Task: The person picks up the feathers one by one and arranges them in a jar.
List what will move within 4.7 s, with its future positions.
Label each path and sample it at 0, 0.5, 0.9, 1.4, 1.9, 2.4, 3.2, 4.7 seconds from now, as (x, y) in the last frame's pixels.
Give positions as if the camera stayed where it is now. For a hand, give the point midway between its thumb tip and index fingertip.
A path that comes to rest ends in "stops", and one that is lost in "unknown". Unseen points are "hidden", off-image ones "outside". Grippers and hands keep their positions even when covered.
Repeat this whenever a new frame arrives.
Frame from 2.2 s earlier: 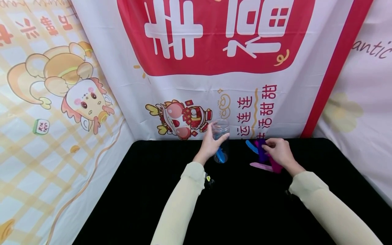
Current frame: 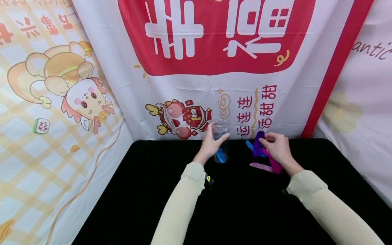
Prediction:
dark purple feather: (258, 144) (258, 142) (256, 140) (254, 136) (252, 132) (252, 128) (252, 122) (243, 115)
right hand: (257, 139) (257, 137) (256, 135) (253, 131) (251, 128) (251, 123) (251, 118) (243, 110)

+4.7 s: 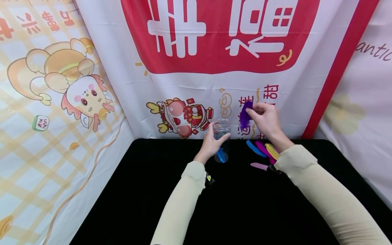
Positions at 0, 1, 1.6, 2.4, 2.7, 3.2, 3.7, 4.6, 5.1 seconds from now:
dark purple feather: (245, 114) (237, 108) (233, 107) (231, 115) (229, 118) (226, 122) (222, 133) (222, 155) (222, 155)
right hand: (244, 110) (238, 105) (233, 104) (230, 113) (228, 116) (225, 120) (223, 122) (224, 125) (230, 127)

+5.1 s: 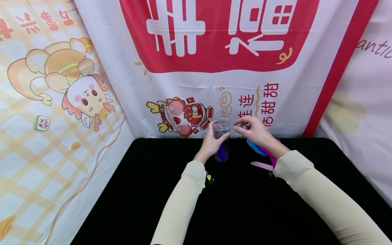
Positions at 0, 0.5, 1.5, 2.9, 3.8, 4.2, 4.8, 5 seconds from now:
right hand: (230, 126) (238, 131) (249, 146) (253, 163) (255, 165) (256, 165) (256, 161) (256, 160)

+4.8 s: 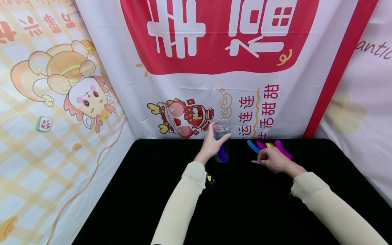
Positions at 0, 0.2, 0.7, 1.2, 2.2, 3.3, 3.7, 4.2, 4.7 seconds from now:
light pink feather: (262, 163) (263, 162) (264, 161) (264, 163) (259, 159) (254, 156) (251, 153) (249, 150) (248, 149)
right hand: (257, 162) (256, 161) (257, 158) (256, 156) (254, 152) (249, 147) (247, 145) (245, 142) (245, 141)

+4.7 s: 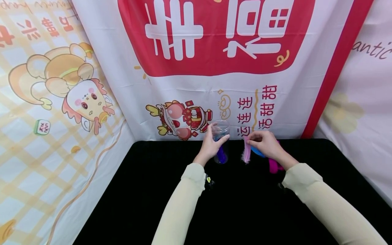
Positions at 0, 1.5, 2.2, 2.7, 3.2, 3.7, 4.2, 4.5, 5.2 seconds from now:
light pink feather: (247, 150) (245, 144) (244, 140) (244, 138) (243, 136) (243, 134) (243, 132) (242, 129) (241, 126)
right hand: (244, 141) (241, 135) (240, 132) (241, 130) (240, 128) (241, 126) (241, 122) (240, 121) (239, 117)

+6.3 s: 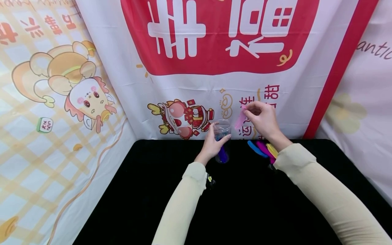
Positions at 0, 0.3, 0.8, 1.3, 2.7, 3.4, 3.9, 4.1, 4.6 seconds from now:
light pink feather: (241, 118) (239, 117) (237, 115) (235, 115) (228, 121) (225, 128) (223, 151) stops
right hand: (240, 110) (239, 108) (238, 105) (236, 105) (227, 115) (224, 121) (222, 120) (223, 120) (226, 122)

